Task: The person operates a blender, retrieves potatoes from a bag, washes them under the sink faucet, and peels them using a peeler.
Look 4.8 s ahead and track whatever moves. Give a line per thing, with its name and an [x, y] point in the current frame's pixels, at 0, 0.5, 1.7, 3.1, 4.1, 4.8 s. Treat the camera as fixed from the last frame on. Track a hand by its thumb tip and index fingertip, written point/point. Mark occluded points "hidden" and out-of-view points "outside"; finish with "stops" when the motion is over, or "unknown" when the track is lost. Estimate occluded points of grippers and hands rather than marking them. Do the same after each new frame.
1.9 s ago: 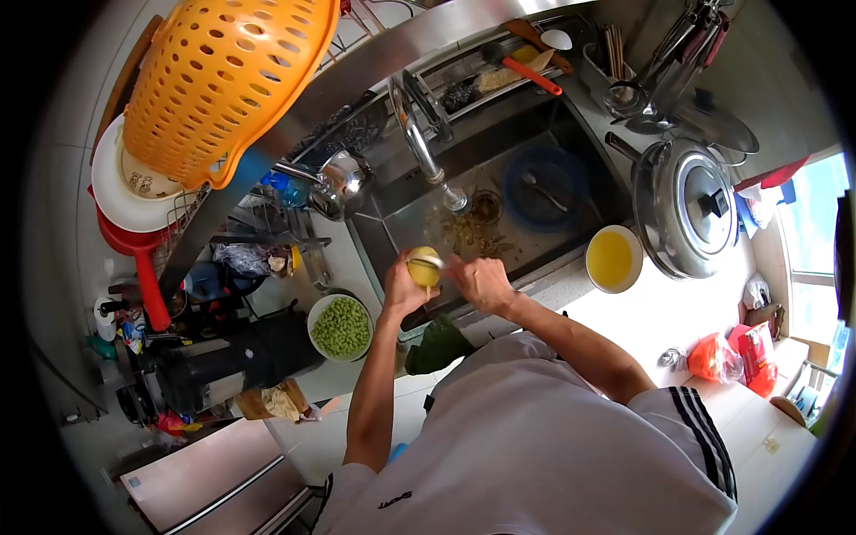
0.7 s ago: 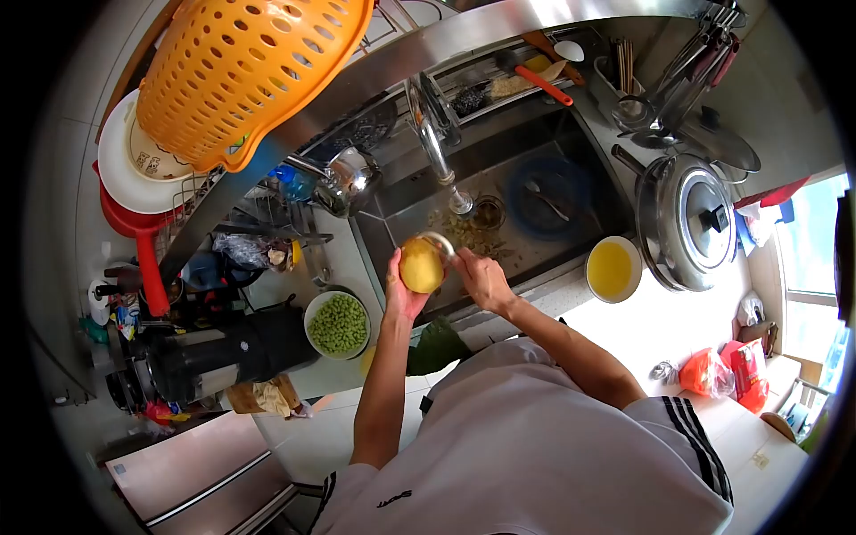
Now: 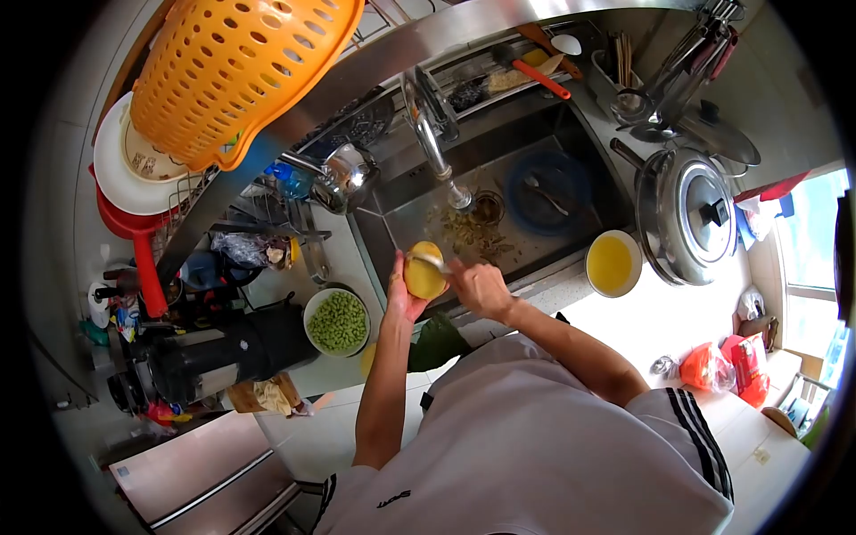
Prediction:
metal vegetable peeler: [432, 262] [436, 258] [459, 236] [439, 247] [427, 264] [440, 239]
right hand: [457, 274]/[462, 265] [455, 268]/[458, 263] [473, 257]/[476, 254] [457, 266]/[461, 268] [448, 276]/[454, 265] [462, 261]/[460, 255]

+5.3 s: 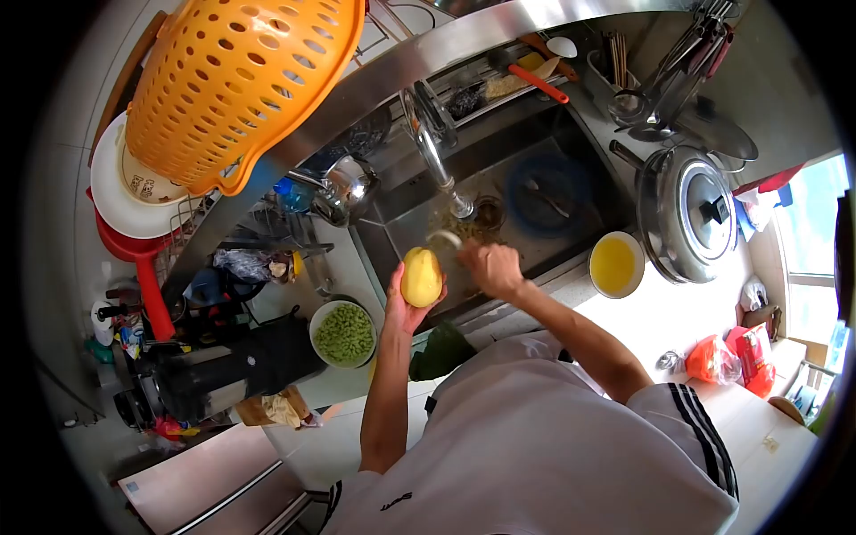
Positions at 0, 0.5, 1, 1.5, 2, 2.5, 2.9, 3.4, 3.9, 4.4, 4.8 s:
oval yellow potato: [421, 277] [422, 280] [420, 283] [418, 273] [421, 274] [418, 274] [419, 275] [424, 278] [425, 263] [419, 261] [415, 259]
metal vegetable peeler: [449, 239] [436, 258] [434, 260] [424, 276] [440, 257] [433, 266] [437, 258] [432, 247] [425, 273] [419, 277] [417, 274]
left hand: [400, 264]/[426, 258] [406, 273]/[426, 264] [409, 283]/[422, 264] [397, 270]/[419, 260] [401, 269]/[421, 258] [398, 267]/[420, 258] [402, 268]/[422, 259] [408, 270]/[430, 262] [437, 283]/[431, 261] [433, 286]/[421, 254] [430, 284]/[423, 254]
right hand: [470, 259]/[470, 259] [457, 277]/[460, 263] [459, 269]/[465, 264] [443, 288]/[448, 279] [460, 271]/[463, 267] [458, 278]/[458, 275] [459, 272]/[461, 271] [441, 265]/[448, 271] [444, 281]/[449, 274] [438, 286]/[449, 280] [433, 283]/[442, 274]

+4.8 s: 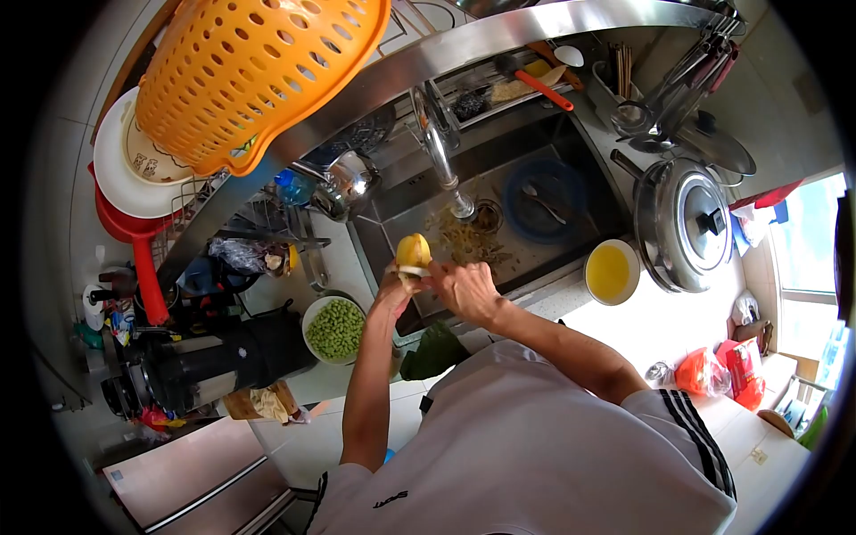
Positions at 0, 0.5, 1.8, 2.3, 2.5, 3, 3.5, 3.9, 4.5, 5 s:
oval yellow potato: [413, 257] [420, 270] [418, 272] [416, 278] [411, 275] [410, 288] [437, 268] [453, 257] [470, 240] [474, 222]
metal vegetable peeler: [416, 272] [417, 278] [446, 255] [444, 250] [455, 257] [468, 288] [453, 177] [415, 161] [436, 166] [455, 170]
left hand: [428, 283]/[421, 253] [430, 292]/[432, 271] [431, 290]/[414, 260] [428, 293]/[409, 263] [424, 290]/[403, 262] [427, 285]/[414, 273] [416, 251]/[441, 252] [428, 246]/[453, 242] [445, 232]/[463, 223] [465, 202]/[474, 202]
right hand: [431, 281]/[441, 272] [449, 284]/[449, 283] [460, 269]/[467, 267] [458, 270]/[467, 268] [467, 279]/[477, 269] [483, 302]/[486, 289] [477, 198]/[474, 183] [440, 173]/[427, 158] [485, 221]/[480, 213] [463, 187]/[464, 181]

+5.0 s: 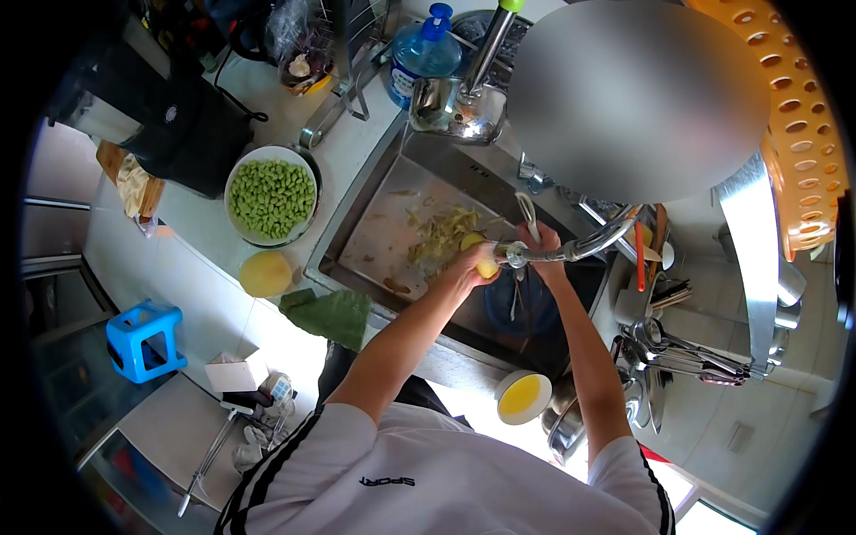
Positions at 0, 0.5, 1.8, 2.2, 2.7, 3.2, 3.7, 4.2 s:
oval yellow potato: [480, 255] [488, 249] [472, 259] [477, 262] [524, 273] [519, 255] [504, 238] [475, 251]
large pale peeled potato: [266, 273] [266, 273] [273, 273] [309, 274] [483, 250] [471, 268] [477, 255] [448, 263]
metal vegetable peeler: [528, 214] [509, 221] [497, 232] [501, 235] [552, 249] [542, 231] [513, 200] [509, 162]
left hand: [496, 237]/[497, 243] [474, 235]/[475, 232] [280, 294]/[282, 262] [317, 292]/[306, 248] [472, 223]/[492, 232] [467, 235]/[491, 241] [461, 224]/[489, 229] [430, 230]/[461, 236]
right hand: [518, 232]/[521, 228] [507, 238]/[493, 234] [493, 249]/[476, 244] [498, 252]/[480, 248] [544, 264]/[529, 257] [532, 246]/[519, 243] [511, 215]/[518, 207] [531, 176]/[533, 167]

